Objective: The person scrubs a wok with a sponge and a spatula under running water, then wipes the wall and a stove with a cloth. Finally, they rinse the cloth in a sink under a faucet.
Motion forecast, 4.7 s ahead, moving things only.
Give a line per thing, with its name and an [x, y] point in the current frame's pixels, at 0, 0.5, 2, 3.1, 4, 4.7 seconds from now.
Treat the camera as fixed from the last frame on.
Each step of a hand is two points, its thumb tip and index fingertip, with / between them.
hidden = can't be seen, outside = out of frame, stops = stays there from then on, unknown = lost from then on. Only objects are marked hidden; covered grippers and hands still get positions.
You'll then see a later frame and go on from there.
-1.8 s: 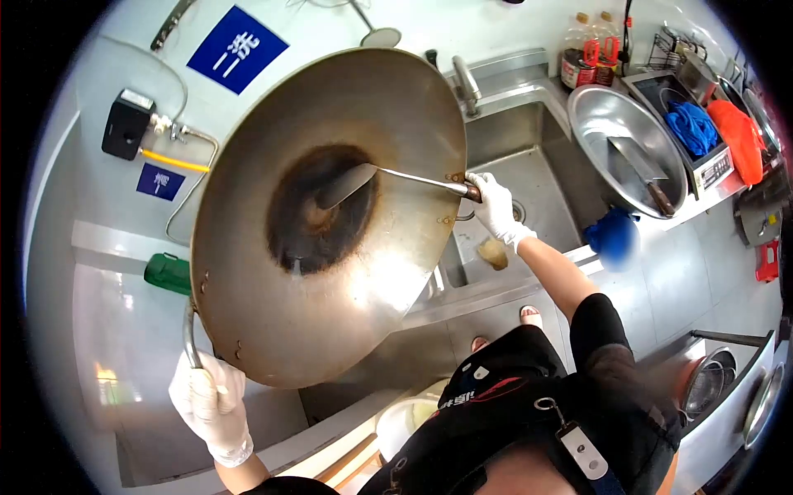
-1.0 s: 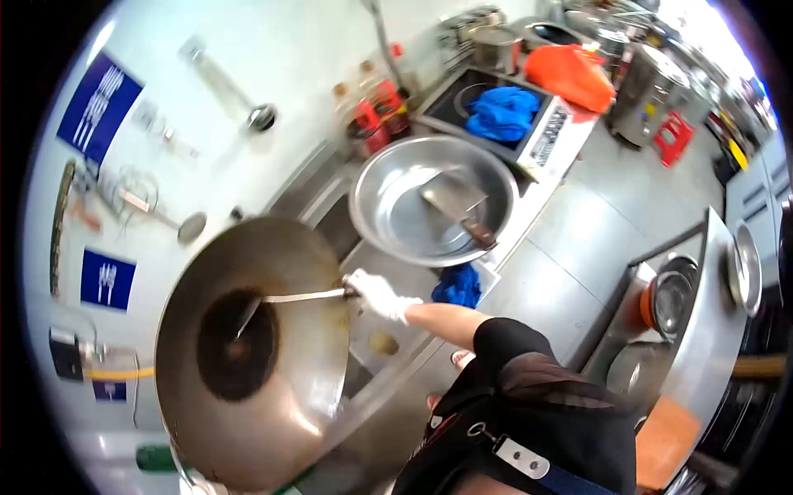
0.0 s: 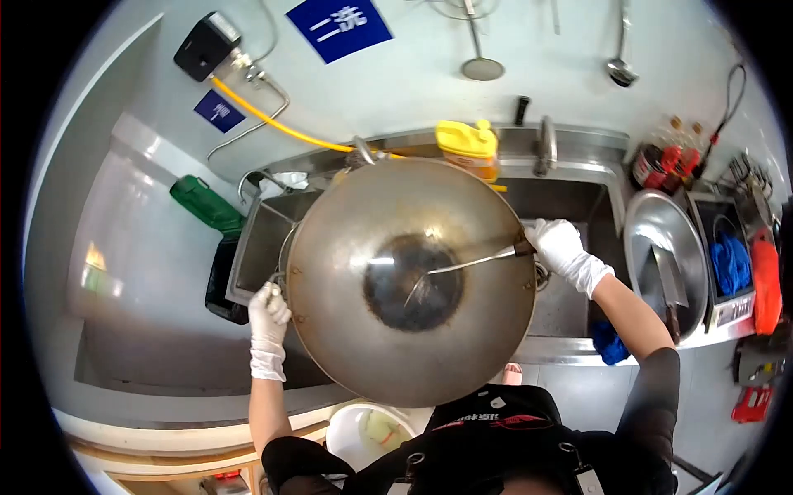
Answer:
large steel wok: [411, 282] [372, 264] [407, 241] hidden hidden hidden
long metal spatula: [463, 265] [400, 238] [417, 272] hidden hidden hidden
dark blue cloth: [608, 343] [608, 343] [608, 343] [723, 412] hidden hidden
left hand: [264, 281]/[272, 293] [289, 255]/[293, 259] [409, 244]/[411, 233] [756, 403]/[752, 408] [781, 317]/[778, 314] [773, 279]/[770, 279]
right hand: [537, 241]/[538, 239] [463, 229]/[466, 229] [590, 334]/[595, 330] [744, 418]/[742, 414] unknown

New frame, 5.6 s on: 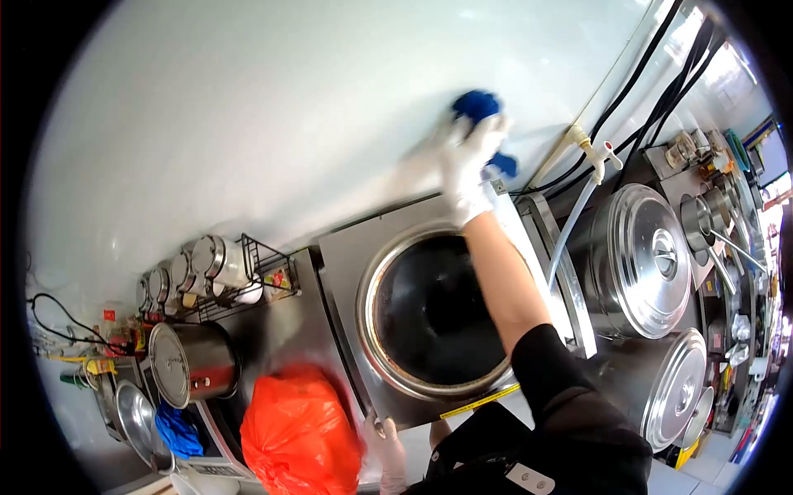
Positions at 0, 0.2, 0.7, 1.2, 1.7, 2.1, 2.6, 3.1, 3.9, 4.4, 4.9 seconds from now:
dark blue cloth: [480, 118] [390, 179] [498, 159] [594, 25] [520, 102] outside outside outside [301, 230] [326, 287] [389, 419]
right hand: [465, 120]/[484, 104] [372, 193]/[369, 176] [500, 162]/[495, 152] outside [506, 109]/[521, 94] outside unknown

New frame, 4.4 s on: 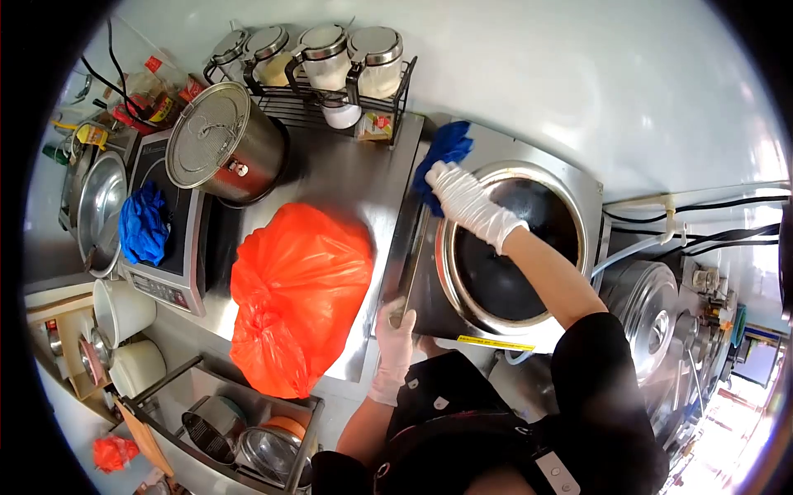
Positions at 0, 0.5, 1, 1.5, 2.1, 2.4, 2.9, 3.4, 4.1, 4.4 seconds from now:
dark blue cloth: [442, 158] [423, 315] [424, 245] [424, 298] [425, 223] [468, 130] [545, 157] [549, 160] [607, 200] [606, 240]
left hand: [410, 313]/[401, 301] [402, 312]/[398, 305] [406, 312]/[403, 302] [406, 312]/[402, 302] [407, 312]/[403, 300] [418, 304]/[409, 297] [421, 306]/[405, 297] [420, 305]/[407, 296] [434, 317]/[444, 329] [442, 317]/[458, 316]
right hand: [442, 191]/[437, 182] [441, 351]/[437, 340] [427, 268]/[431, 242] [433, 310]/[433, 284] [430, 219]/[435, 208] [476, 128]/[485, 123] [549, 155]/[557, 152] [565, 170]/[564, 161] [613, 209]/[612, 196] [607, 263]/[609, 252]

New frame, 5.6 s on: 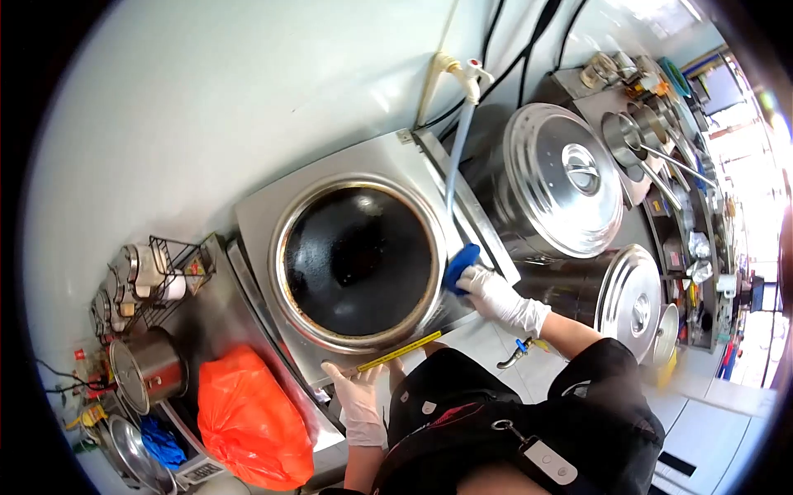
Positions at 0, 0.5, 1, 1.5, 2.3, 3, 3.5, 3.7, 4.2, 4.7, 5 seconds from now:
dark blue cloth: [461, 269] [418, 194] [448, 312] [451, 328] [395, 343] [436, 312] [426, 326] [363, 354] [348, 358] [252, 285] [213, 252]
left hand: [322, 366]/[350, 354] [323, 364]/[344, 349] [325, 365]/[344, 352] [325, 363]/[350, 363] [328, 363]/[346, 357] [306, 377]/[315, 377] [309, 373]/[316, 377] [309, 374]/[315, 377] [307, 375]/[314, 376] [313, 374]/[317, 380] [334, 372]/[336, 381]
right hand: [469, 291]/[458, 279] [411, 171]/[397, 158] [441, 328]/[439, 317] [452, 341]/[450, 328] [383, 361]/[388, 359] [434, 328]/[434, 315] [420, 349]/[415, 338] [343, 376]/[341, 370] [366, 380]/[353, 367] [241, 268]/[239, 261] [207, 246]/[206, 237]

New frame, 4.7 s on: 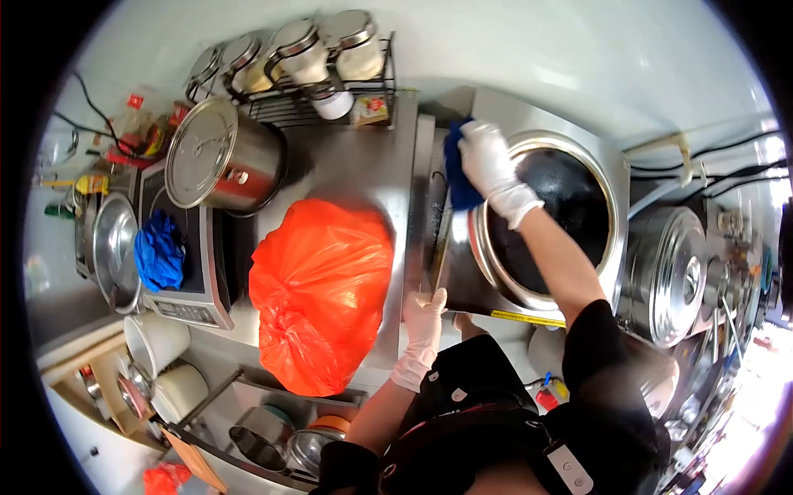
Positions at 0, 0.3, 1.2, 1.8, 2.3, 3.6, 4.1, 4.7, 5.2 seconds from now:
dark blue cloth: [461, 167] [447, 106] [441, 153] [439, 206] [444, 155] [427, 308] [411, 247] [416, 195] [417, 321]
steel induction wok stove with black bowl: [543, 219] [551, 217] [561, 222] stops
left hand: [442, 291]/[435, 299] [464, 303]/[453, 312] [462, 322]/[457, 319] [432, 356]/[431, 356] [434, 359]/[434, 360] [444, 309]/[442, 294] [430, 304]/[439, 296] stops
right hand: [466, 144]/[468, 137] [451, 96]/[452, 88] [435, 171]/[436, 163] [441, 175]/[440, 174] [430, 166]/[434, 163] [437, 313]/[434, 303] [430, 237]/[429, 228] [414, 210]/[411, 198] [424, 339]/[416, 328]

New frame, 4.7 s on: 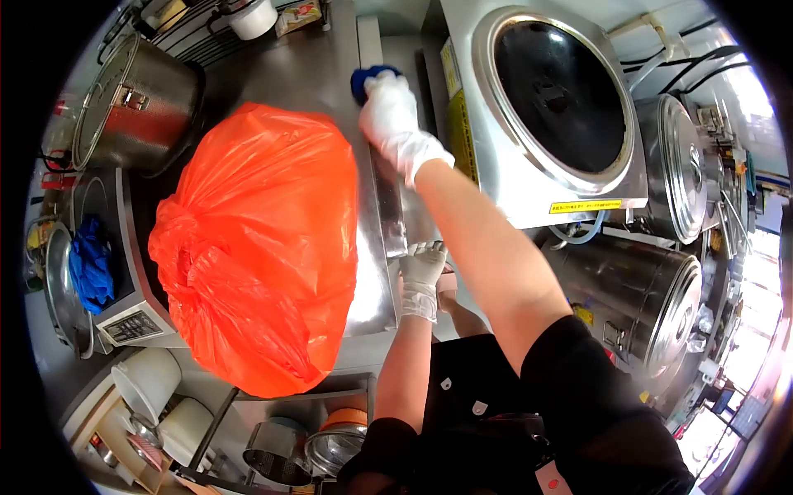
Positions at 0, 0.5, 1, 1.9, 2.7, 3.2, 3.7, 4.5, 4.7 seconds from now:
dark blue cloth: [369, 82] [409, 249] [402, 205] [397, 57] [404, 90] [401, 190] [385, 219] hidden hidden
left hand: [411, 239]/[422, 229] [411, 235]/[422, 229] [405, 238]/[416, 234] [408, 247]/[416, 240] [402, 246]/[414, 244] [403, 249]/[413, 247] [407, 245]/[423, 237] [410, 245]/[425, 241] [403, 244]/[411, 245]
right hand: [371, 101]/[365, 88] [425, 272]/[409, 258] [414, 231]/[401, 215] [391, 70]/[399, 47] [379, 99]/[373, 97] [401, 228]/[389, 225] [393, 197]/[381, 182] [426, 180]/[415, 182] [408, 201]/[399, 207]

